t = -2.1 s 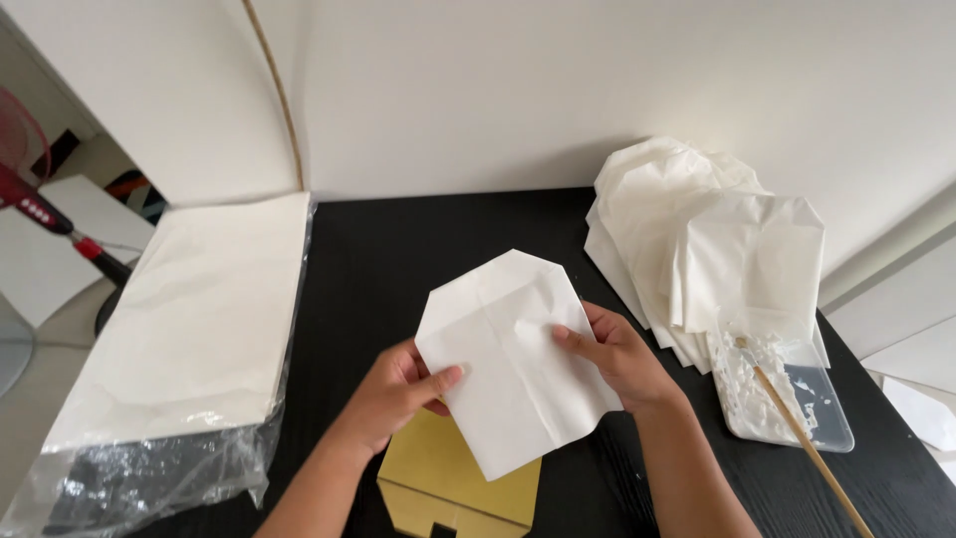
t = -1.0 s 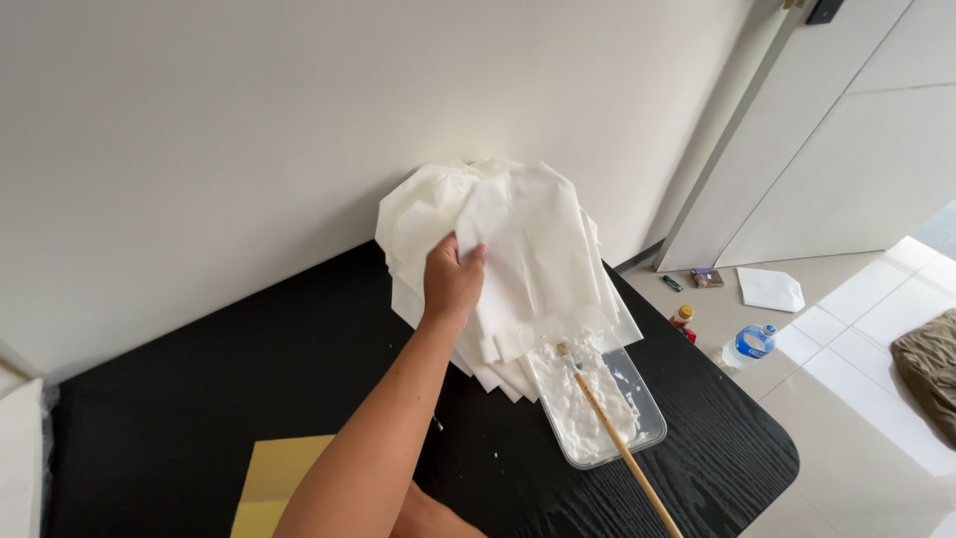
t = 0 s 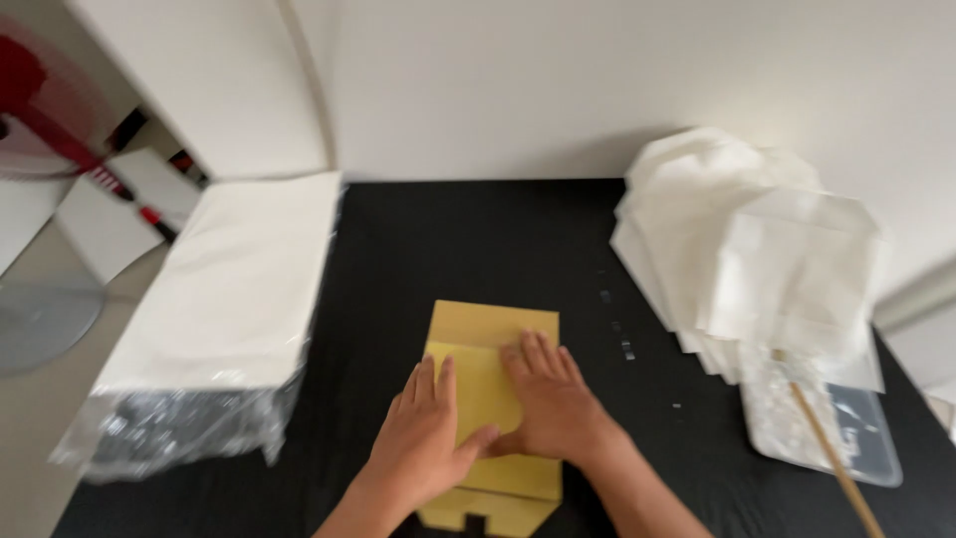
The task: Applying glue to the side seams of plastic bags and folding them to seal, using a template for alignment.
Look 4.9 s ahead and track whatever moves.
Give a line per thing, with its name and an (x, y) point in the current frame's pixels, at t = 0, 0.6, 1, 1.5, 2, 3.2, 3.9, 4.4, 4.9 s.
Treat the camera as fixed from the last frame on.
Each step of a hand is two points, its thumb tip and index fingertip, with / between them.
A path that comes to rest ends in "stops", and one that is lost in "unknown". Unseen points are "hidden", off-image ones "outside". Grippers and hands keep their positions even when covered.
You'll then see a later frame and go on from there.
yellow cardboard template: (490, 411) (499, 413) (473, 393) (463, 395) (484, 375) stops
left hand: (504, 430)/(452, 359) (470, 500)/(406, 414) (467, 493)/(389, 407) (459, 493)/(387, 402) (411, 501)/(395, 437) (226, 440)/(220, 434) (210, 420)/(260, 359) (240, 387)/(255, 365) (205, 436)/(215, 416)
right hand: (485, 456)/(508, 347) (498, 506)/(468, 372) (498, 461)/(425, 407) (489, 380)/(492, 364) (490, 374)/(517, 328) (480, 412)/(485, 351) stops

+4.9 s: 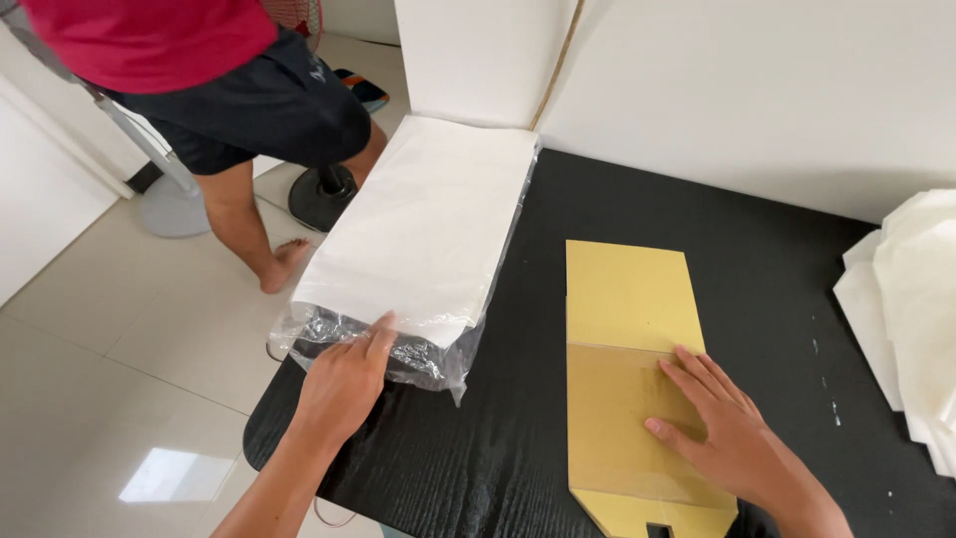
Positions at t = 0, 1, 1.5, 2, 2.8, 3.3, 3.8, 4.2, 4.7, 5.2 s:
white paper sheet: hidden hidden hidden (358, 351) (319, 372) (197, 464) (499, 381) (581, 395) (538, 418) (601, 426)
white paper sheet: hidden hidden hidden (359, 347) (324, 379) (200, 474) (500, 383) (577, 398) (532, 419) (456, 424)
left hand: (371, 351)/(384, 336) (402, 315)/(408, 300) (363, 339)/(386, 346) (314, 437)/(340, 421) (161, 382)/(160, 390) outside (458, 205)/(455, 216) (446, 267)/(445, 266) (367, 333)/(365, 333) (297, 375)/(304, 387)
right hand: (649, 421)/(662, 358) (649, 421)/(660, 357) (648, 422)/(660, 357) (651, 423)/(664, 360) (648, 431)/(664, 365) (647, 430)/(661, 367) outside/(600, 436) (715, 405)/(699, 393) (686, 405)/(692, 408) (700, 395)/(737, 427)

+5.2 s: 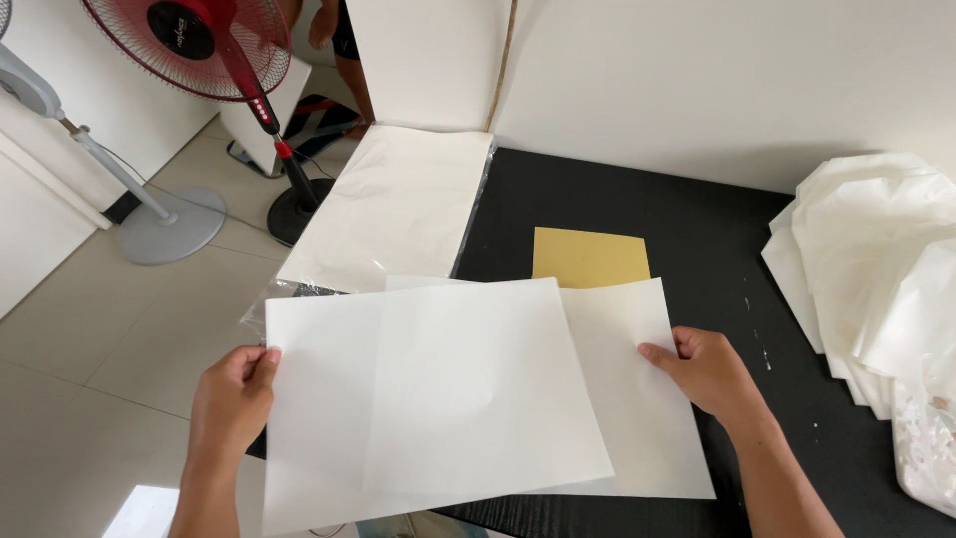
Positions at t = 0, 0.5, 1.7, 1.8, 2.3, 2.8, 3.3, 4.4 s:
white paper sheet: (560, 389) (564, 380) (584, 352) stops
white paper sheet: (426, 396) (360, 408) (246, 495) (242, 487) (328, 333) (543, 227) (611, 270) (567, 203)
plastic pack of white sheets: (391, 227) (391, 227) (391, 227) (391, 227) (391, 227) (391, 227) (391, 227) (370, 207)
left hand: (272, 355)/(279, 368) (198, 403)/(208, 413) outside/(39, 523) (3, 529)/(16, 508) (245, 219)/(265, 229) (470, 56)/(406, 83) (458, 203)/(441, 208) (432, 198)/(432, 184)
right hand: (643, 348)/(675, 372) (665, 337)/(687, 362) (607, 351)/(631, 304) (583, 366)/(603, 313) (596, 523)/(523, 383) (581, 381)/(594, 368) (731, 265)/(725, 290) (667, 203)/(676, 213)

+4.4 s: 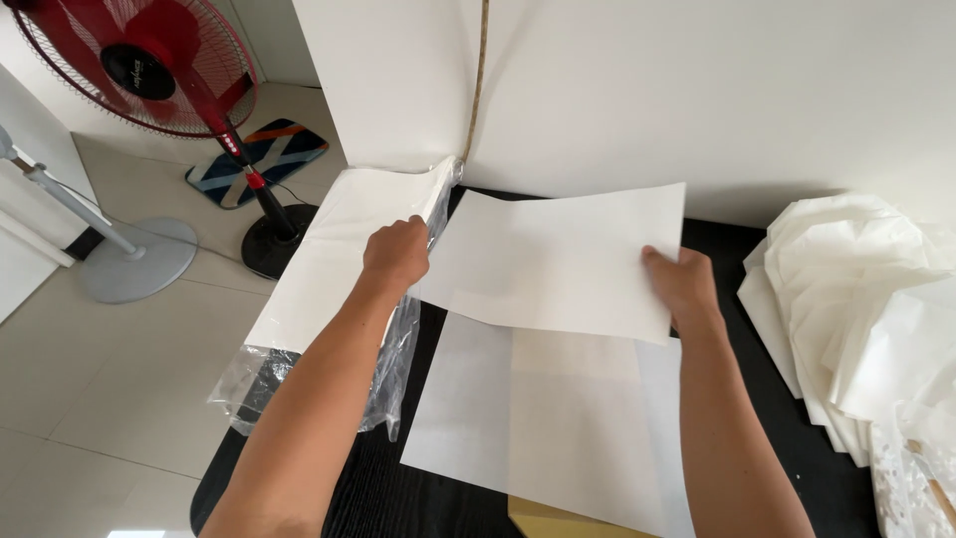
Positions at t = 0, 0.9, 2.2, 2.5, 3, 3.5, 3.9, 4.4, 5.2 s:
yellow cardboard template: (575, 433) (575, 433) (575, 433) (571, 464) (575, 433) (579, 397) (583, 364) (574, 384) (575, 391)
white paper sheet: (553, 418) (553, 418) (553, 418) (549, 456) (517, 439) (572, 460) stops
white paper sheet: (545, 262) (522, 254) stops
plastic pack of white sheets: (341, 284) (363, 287) stops
left hand: (408, 253)/(407, 237) (466, 279)/(443, 252) (568, 484)/(549, 385) outside/(505, 519) outside/(500, 483) outside/(526, 481) (523, 520)/(511, 459) (525, 515)/(494, 441) (536, 527)/(518, 447)
right hand: (645, 253)/(654, 260) (613, 238)/(648, 228) outside/(597, 512) outside unknown

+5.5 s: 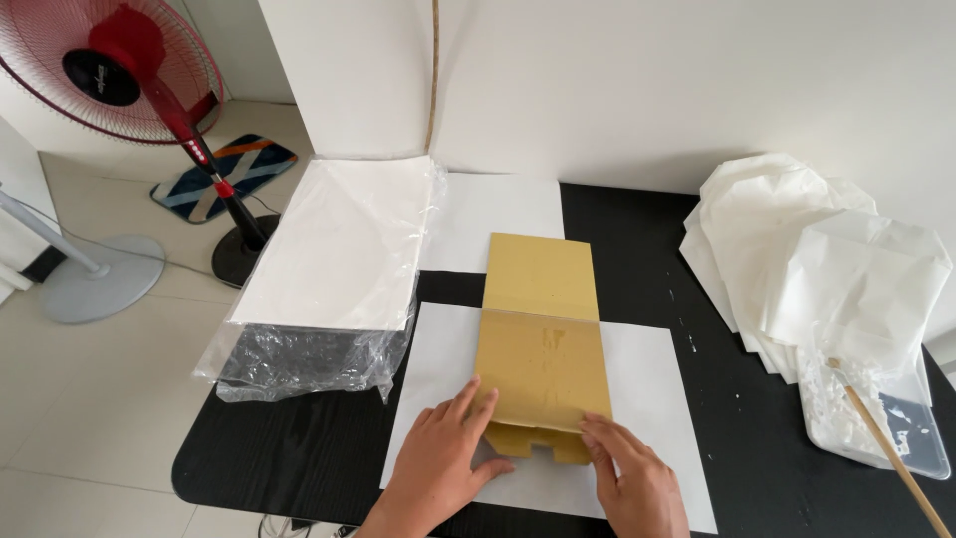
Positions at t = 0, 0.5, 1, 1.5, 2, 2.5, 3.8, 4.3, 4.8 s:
yellow cardboard template: (542, 347) (558, 317) (540, 312) (540, 322) (547, 309) stops
white paper sheet: (544, 415) (544, 415) (544, 415) (544, 415) (544, 415) (544, 415) (535, 367) stops
left hand: (515, 464)/(491, 389) (511, 384)/(505, 330) (501, 370)/(481, 362) (468, 366)/(460, 327) (486, 330)/(462, 290) (478, 331)/(456, 291) (475, 282)/(415, 269) (454, 315)/(422, 327) (465, 301)/(432, 313)
right hand: (589, 444)/(580, 425) (609, 432)/(602, 413) (584, 411)/(578, 399) (586, 410)/(578, 402) (560, 388)/(578, 333) (562, 379)/(586, 325) stops

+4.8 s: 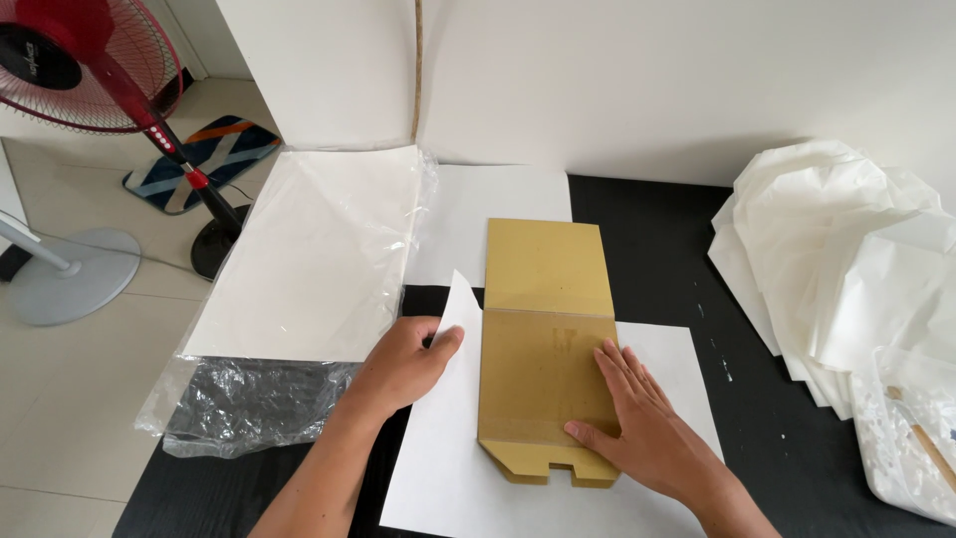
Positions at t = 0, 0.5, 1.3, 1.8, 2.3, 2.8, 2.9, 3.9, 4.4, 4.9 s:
yellow cardboard template: (550, 347) (550, 347) (550, 347) (550, 347) (575, 356) stops
white paper sheet: (547, 421) (545, 424) (546, 427) (548, 428) (546, 430) (548, 430) (548, 431) (551, 436) stops
left hand: (457, 331)/(417, 350) (502, 344)/(519, 344) (535, 374)/(507, 324) (533, 375)/(504, 324) (531, 371)/(502, 321) (534, 376)/(505, 322) (534, 377)/(505, 322) (550, 390)/(518, 328) (552, 391)/(522, 339) (569, 451)/(534, 369)
right hand: (570, 424)/(601, 348) (569, 426)/(601, 349) (570, 431)/(595, 354) (574, 449)/(599, 355) (585, 440)/(606, 350) (592, 454)/(611, 347) (593, 456)/(608, 351) (598, 446)/(601, 356) stops

